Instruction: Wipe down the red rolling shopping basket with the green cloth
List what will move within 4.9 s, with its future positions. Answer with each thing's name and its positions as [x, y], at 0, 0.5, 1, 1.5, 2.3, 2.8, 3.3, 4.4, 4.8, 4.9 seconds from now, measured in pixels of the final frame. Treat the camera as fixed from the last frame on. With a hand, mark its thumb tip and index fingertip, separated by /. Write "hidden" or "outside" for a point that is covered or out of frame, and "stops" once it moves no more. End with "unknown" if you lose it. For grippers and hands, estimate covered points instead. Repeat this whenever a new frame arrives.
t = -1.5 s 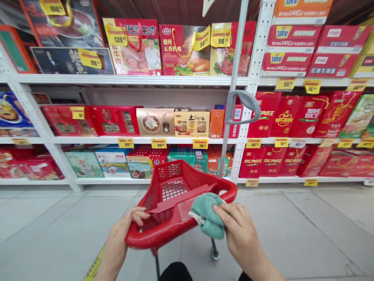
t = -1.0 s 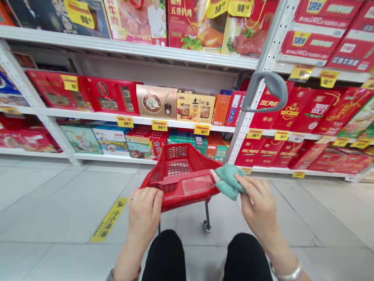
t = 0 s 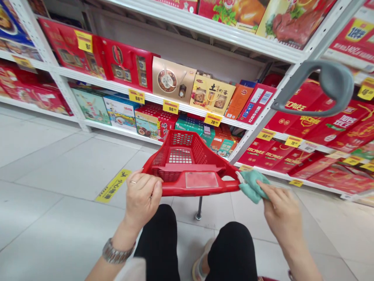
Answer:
red rolling shopping basket: [184, 162] [182, 157] [181, 161] [182, 159] [181, 161] [178, 158] [172, 159] [164, 158] stops
green cloth: [254, 186] [178, 189] [236, 182] [187, 193] [253, 178] [179, 185] [230, 179] [216, 180] [173, 194] [174, 194]
left hand: [158, 182]/[163, 186] [152, 183]/[159, 186] [151, 183]/[158, 187] [150, 184]/[158, 187] [143, 183]/[151, 186] [126, 171]/[132, 179] [155, 168]/[155, 157] [138, 163]/[144, 161] [127, 163]/[135, 162] [126, 161]/[133, 161]
right hand: [266, 193]/[254, 182] [195, 192]/[177, 185] [247, 189]/[237, 179] [203, 197]/[185, 188] [266, 187]/[255, 175] [195, 191]/[179, 181] [241, 187]/[231, 176] [226, 188]/[218, 177] [186, 198]/[174, 192] [189, 197]/[178, 191]

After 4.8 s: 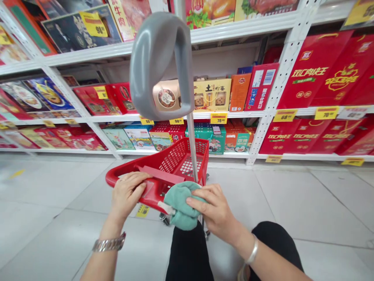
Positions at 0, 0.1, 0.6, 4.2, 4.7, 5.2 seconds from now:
red rolling shopping basket: [172, 170] [173, 169] [179, 171] hidden hidden [187, 160]
green cloth: [184, 205] [187, 203] [202, 176] hidden hidden outside
left hand: [145, 182]/[152, 179] [144, 180]/[150, 179] [147, 168]/[149, 172] unknown
right hand: [199, 205]/[184, 202] [202, 204]/[188, 200] [215, 181]/[204, 173] unknown

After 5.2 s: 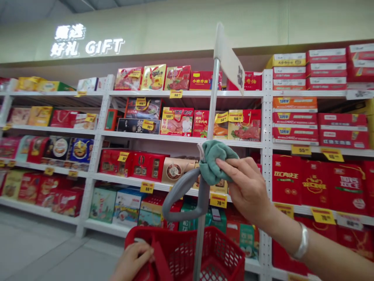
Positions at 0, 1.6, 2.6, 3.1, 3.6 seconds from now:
red rolling shopping basket: [187, 256] [188, 279] [188, 271] [194, 263] [190, 267]
green cloth: [215, 161] [208, 190] outside outside outside
left hand: [156, 247]/[149, 266] [158, 245]/[155, 260] [156, 242]/[154, 247] [151, 273]/[140, 256] [151, 255]/[146, 239]
right hand: [230, 170]/[213, 158] [224, 205]/[204, 198] outside outside outside

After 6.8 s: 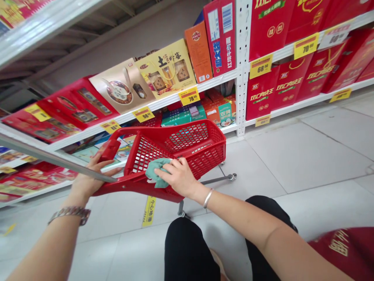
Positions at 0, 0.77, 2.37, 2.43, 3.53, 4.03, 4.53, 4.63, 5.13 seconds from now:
red rolling shopping basket: [169, 158] [167, 157] [155, 157] [154, 156] [150, 166] [154, 165] [158, 165] [158, 165] [161, 167]
green cloth: [158, 172] [233, 136] [192, 166] [191, 169] [177, 197] [194, 192] [207, 163] [194, 182] [195, 195]
left hand: [108, 171]/[117, 172] [83, 178]/[71, 182] [168, 162]/[153, 166] [166, 164]/[152, 167] [149, 192]/[144, 187] [150, 191]/[146, 184] stops
right hand: [161, 175]/[153, 173] [241, 139]/[231, 134] [200, 164]/[189, 164] [197, 167]/[186, 167] [183, 197]/[175, 199] [202, 192]/[195, 195] [217, 164]/[204, 163] [204, 183]/[193, 184] [198, 196]/[192, 197]

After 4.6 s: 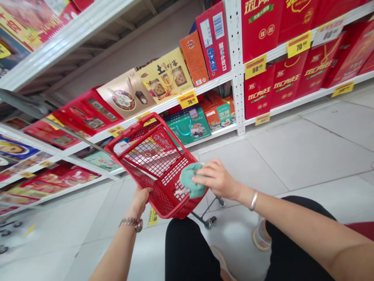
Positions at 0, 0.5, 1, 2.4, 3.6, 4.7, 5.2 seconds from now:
red rolling shopping basket: [161, 165] [163, 167] [166, 169] [187, 159] [185, 159] [184, 160] [186, 157]
green cloth: [192, 180] [193, 191] [206, 160] [177, 204] [217, 131] [219, 146] [185, 164]
left hand: [154, 190]/[151, 184] [153, 189]/[151, 182] [145, 184]/[137, 186] [155, 178]/[150, 174] stops
right hand: [201, 180]/[191, 181] [196, 193]/[191, 193] [215, 159]/[204, 159] [184, 208]/[179, 209] [225, 139]/[214, 132] [226, 147]/[217, 145] [194, 164]/[185, 166]

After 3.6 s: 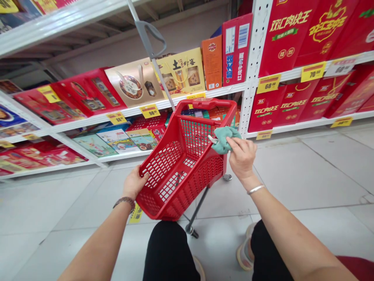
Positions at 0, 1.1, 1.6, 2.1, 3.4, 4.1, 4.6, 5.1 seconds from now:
red rolling shopping basket: [182, 160] [181, 161] [184, 158] [184, 160] [183, 160] [182, 157] [175, 164] [168, 166]
green cloth: [224, 139] [222, 153] [186, 167] [205, 149] [211, 143] [182, 174] [208, 143] [205, 141]
left hand: [147, 173]/[144, 167] [146, 173]/[143, 167] [149, 172]/[145, 167] [149, 173]/[145, 168] [147, 172]/[144, 167] [183, 196]/[175, 199] [154, 198]/[149, 201] [156, 172]/[162, 176]
right hand: [230, 148]/[221, 139] [229, 156]/[220, 152] [196, 169]/[186, 169] [211, 152]/[201, 149] [219, 145]/[210, 140] [186, 175]/[179, 175] [217, 145]/[207, 139] [218, 147]/[205, 141]

